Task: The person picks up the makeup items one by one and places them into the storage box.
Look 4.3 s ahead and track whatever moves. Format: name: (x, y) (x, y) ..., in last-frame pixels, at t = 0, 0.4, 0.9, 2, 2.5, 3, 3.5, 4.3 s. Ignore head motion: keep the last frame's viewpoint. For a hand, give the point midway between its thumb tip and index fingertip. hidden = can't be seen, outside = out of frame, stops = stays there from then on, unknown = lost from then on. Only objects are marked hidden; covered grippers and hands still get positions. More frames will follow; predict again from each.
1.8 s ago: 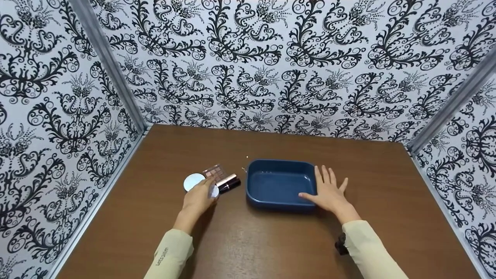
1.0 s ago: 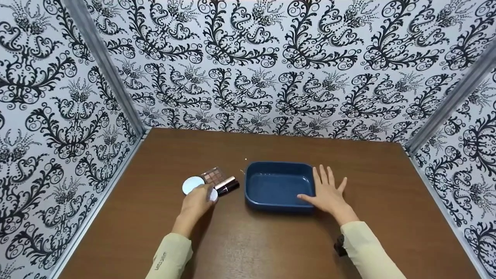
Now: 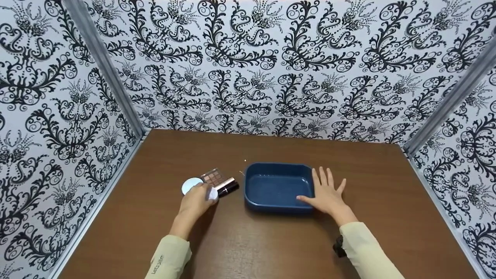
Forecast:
small white cream jar: (212, 194) (212, 192) (213, 188) (227, 176) (235, 172) (242, 170) (251, 170) (269, 170)
left hand: (214, 198) (214, 196) (217, 192) (229, 179) (238, 174) (244, 172) (253, 174) (271, 174)

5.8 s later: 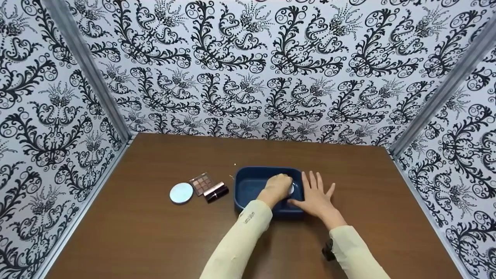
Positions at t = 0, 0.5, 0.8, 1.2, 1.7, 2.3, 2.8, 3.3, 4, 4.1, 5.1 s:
left hand: (290, 192) (293, 192) (296, 196) (296, 197) (296, 183) (261, 169) (234, 172) (226, 186) (224, 193) (223, 194) (219, 198)

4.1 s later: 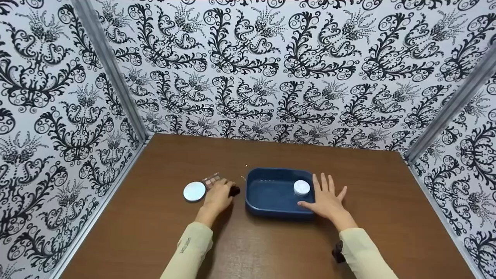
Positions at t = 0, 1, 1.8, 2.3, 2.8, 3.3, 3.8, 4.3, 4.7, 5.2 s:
black lipstick tube: (233, 192) (232, 197) (232, 198) (234, 189) (241, 181) (253, 180) (265, 184) (272, 191) (274, 196) (277, 201)
left hand: (235, 194) (231, 198) (229, 200) (235, 192) (242, 182) (256, 181) (267, 186) (274, 193) (277, 198) (277, 202)

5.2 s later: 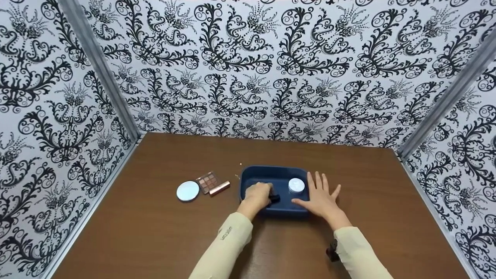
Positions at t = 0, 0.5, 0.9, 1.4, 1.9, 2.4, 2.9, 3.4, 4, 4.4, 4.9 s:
black lipstick tube: (271, 199) (272, 200) (280, 203) (287, 206) (292, 206) stops
left hand: (272, 200) (268, 201) (275, 203) (282, 206) (287, 206) (287, 202) (277, 191) (264, 180) (243, 178) (229, 182) (219, 189)

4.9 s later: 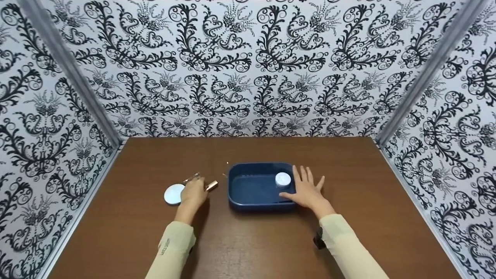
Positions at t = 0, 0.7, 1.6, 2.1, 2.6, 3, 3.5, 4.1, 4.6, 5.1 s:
rose gold lipstick tube: (209, 187) (209, 188) (221, 173) (247, 179) (260, 192) (264, 194) (270, 193) (275, 192) (279, 191) (281, 193)
left hand: (207, 190) (204, 191) (219, 179) (244, 184) (256, 194) (261, 197) (266, 197) (271, 195) (273, 196) (276, 196)

